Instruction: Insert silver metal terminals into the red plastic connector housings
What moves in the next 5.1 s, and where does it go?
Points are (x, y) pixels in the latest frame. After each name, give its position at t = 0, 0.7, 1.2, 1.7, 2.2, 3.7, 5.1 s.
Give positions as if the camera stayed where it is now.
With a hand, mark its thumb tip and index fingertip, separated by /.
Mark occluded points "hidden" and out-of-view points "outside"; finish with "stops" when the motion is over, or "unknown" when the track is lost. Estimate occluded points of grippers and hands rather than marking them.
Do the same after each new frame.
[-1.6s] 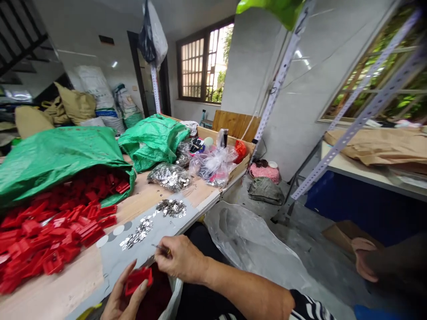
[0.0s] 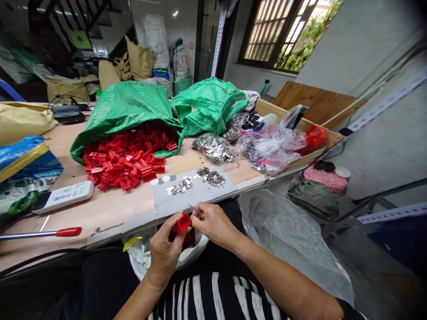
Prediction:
right hand: (195, 217)/(195, 222) (194, 219)/(195, 223) (192, 218)/(193, 222) (192, 218)/(194, 224) (191, 217)/(193, 223) (191, 220)/(194, 222) (191, 231)/(194, 223)

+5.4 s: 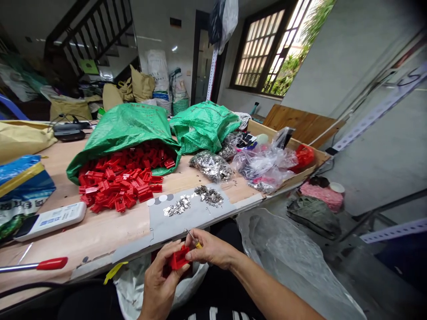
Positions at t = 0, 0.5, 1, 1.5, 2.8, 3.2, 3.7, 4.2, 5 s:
red plastic connector housing: (179, 259) (182, 261) (172, 246) (163, 240) (165, 240) (171, 241) (162, 227) stops
small yellow-handled screwdriver: (197, 244) (197, 248) (194, 228) hidden hidden (189, 237) (180, 224) (180, 231) (175, 232)
left hand: (184, 262)/(182, 247) (187, 265)/(184, 251) (176, 250)/(171, 240) (165, 243)/(160, 229) (164, 240)/(164, 222) (169, 245)/(169, 226) (168, 233)/(165, 220) (168, 233)/(169, 221) (170, 233)/(170, 223)
right hand: (185, 261)/(188, 246) (190, 268)/(191, 250) (183, 235)/(182, 224) (190, 195)/(188, 196) (175, 249)/(173, 249) (177, 247)/(184, 243) (182, 228)/(175, 226) (180, 232)/(174, 232) (177, 232)/(173, 233)

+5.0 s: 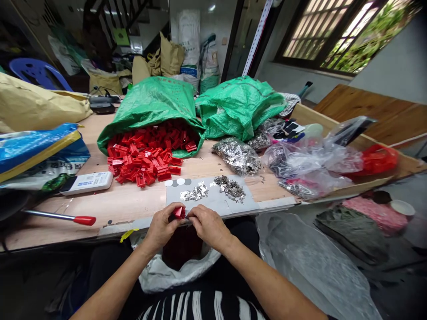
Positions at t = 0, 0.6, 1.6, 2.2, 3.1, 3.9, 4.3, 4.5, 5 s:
red plastic connector housing: (179, 212) (177, 222) (183, 243) hidden hidden hidden hidden hidden hidden
red plastic connector housing: hidden hidden hidden hidden (181, 232) (183, 243) (182, 242) (181, 242) (180, 238)
small yellow-handled screwdriver: (190, 218) (199, 225) hidden hidden (198, 237) hidden hidden hidden hidden
left hand: (185, 218)/(186, 208) (177, 216)/(176, 219) (184, 235)/(180, 242) (186, 244)/(186, 236) (177, 241)/(173, 221) (180, 243)/(181, 231) unknown
right hand: (192, 218)/(188, 219) (197, 229)/(189, 215) (197, 226)/(191, 226) (199, 187)/(197, 182) (185, 242)/(184, 237) (222, 191)/(221, 187) (216, 184)/(215, 183) stops

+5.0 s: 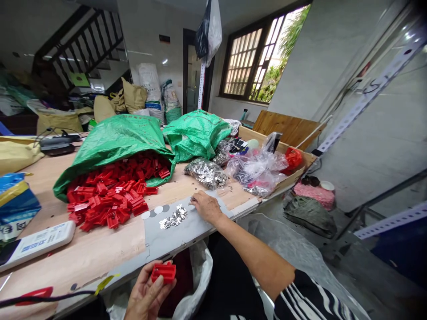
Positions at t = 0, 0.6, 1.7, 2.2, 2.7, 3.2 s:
red plastic connector housing: (163, 272) (166, 252) (168, 259) (173, 267) (169, 268) (160, 259)
small yellow-handled screwdriver: hidden (198, 232) (190, 243) (190, 252) (186, 251) (187, 243)
left hand: (163, 273)/(159, 263) (169, 259)/(161, 245) (171, 267)/(167, 249) (176, 272)/(172, 256) (172, 273)/(166, 258) (158, 263)/(153, 253)
right hand: (193, 202)/(192, 202) (186, 234)/(186, 236) (178, 251)/(182, 250) (179, 265)/(184, 257) (176, 265)/(177, 254) (177, 252)/(177, 244)

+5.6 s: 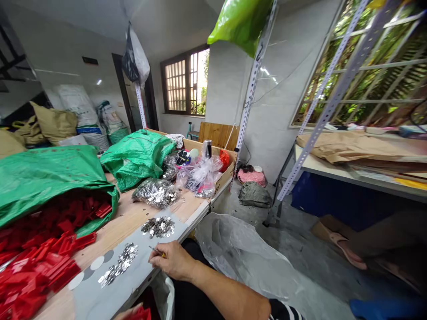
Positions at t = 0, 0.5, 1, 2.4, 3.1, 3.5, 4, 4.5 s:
red plastic connector housing: hidden hidden (123, 305) (115, 305) (100, 302) (100, 302) (98, 303) (97, 307)
small yellow-handled screwdriver: (159, 252) (159, 260) (158, 261) (139, 282) (127, 286) (125, 289) (121, 292) (121, 285)
right hand: (152, 263)/(149, 265) (152, 269)/(146, 268) (146, 275)/(144, 275) (121, 307)/(134, 291) (125, 287)/(118, 292) (125, 290)/(117, 297) (124, 292)/(117, 300) (124, 286)/(117, 289)

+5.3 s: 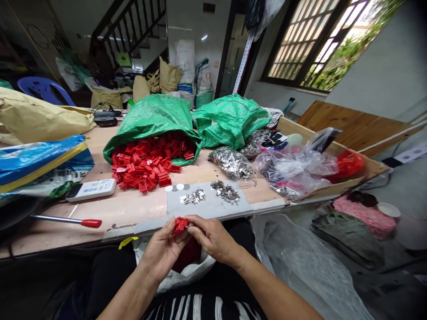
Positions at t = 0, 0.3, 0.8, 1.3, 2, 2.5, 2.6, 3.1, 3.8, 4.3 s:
red plastic connector housing: (180, 226) (181, 224) (179, 223) (181, 236) hidden hidden hidden hidden hidden hidden
bunch of red plastic housings: (142, 172) (142, 172) (142, 172) (142, 172) (142, 172) (149, 171) (149, 172) (146, 190) (144, 191) (141, 190)
left hand: (176, 220)/(180, 218) (177, 220)/(179, 218) (179, 220)/(173, 227) (183, 234)/(177, 241) (158, 194)/(145, 181) (137, 154)/(123, 152) (140, 156)/(126, 153) (141, 173)/(136, 171) (152, 208)/(147, 197) (145, 215)/(147, 212)
right hand: (189, 228)/(180, 222) (194, 217)/(188, 218) (189, 221)/(190, 236) (196, 227)/(196, 240) (175, 173)/(174, 165) (166, 167)/(171, 158) (163, 170)/(169, 158) (155, 185)/(158, 170) (178, 177)/(176, 170) (221, 200)/(219, 200)

